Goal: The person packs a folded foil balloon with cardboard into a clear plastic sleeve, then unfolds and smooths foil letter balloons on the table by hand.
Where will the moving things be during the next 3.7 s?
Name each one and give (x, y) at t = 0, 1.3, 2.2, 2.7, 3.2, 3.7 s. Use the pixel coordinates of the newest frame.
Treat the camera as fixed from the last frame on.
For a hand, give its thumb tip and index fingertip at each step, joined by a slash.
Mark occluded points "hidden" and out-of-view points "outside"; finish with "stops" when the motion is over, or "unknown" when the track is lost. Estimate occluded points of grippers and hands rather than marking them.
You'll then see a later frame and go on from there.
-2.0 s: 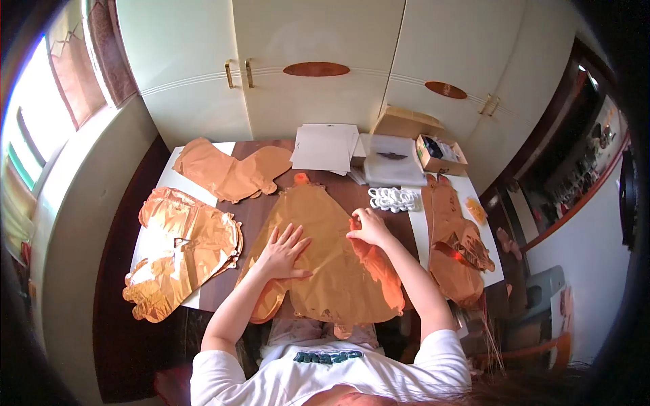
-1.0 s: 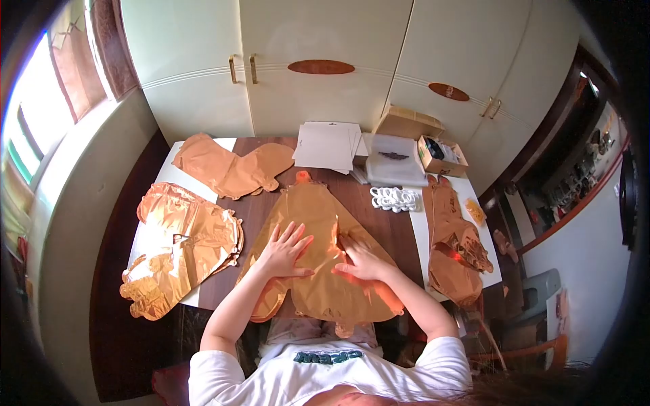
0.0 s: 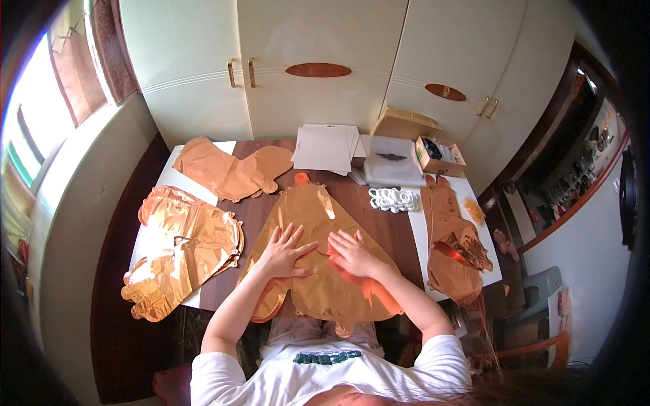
left hand: (311, 274)/(317, 242) (308, 269)/(311, 238) (328, 254)/(334, 245) stops
right hand: (330, 260)/(330, 239) (339, 262)/(330, 218) (341, 260)/(331, 216) (342, 261)/(333, 218) (337, 241)/(334, 230) (338, 247)/(333, 218)

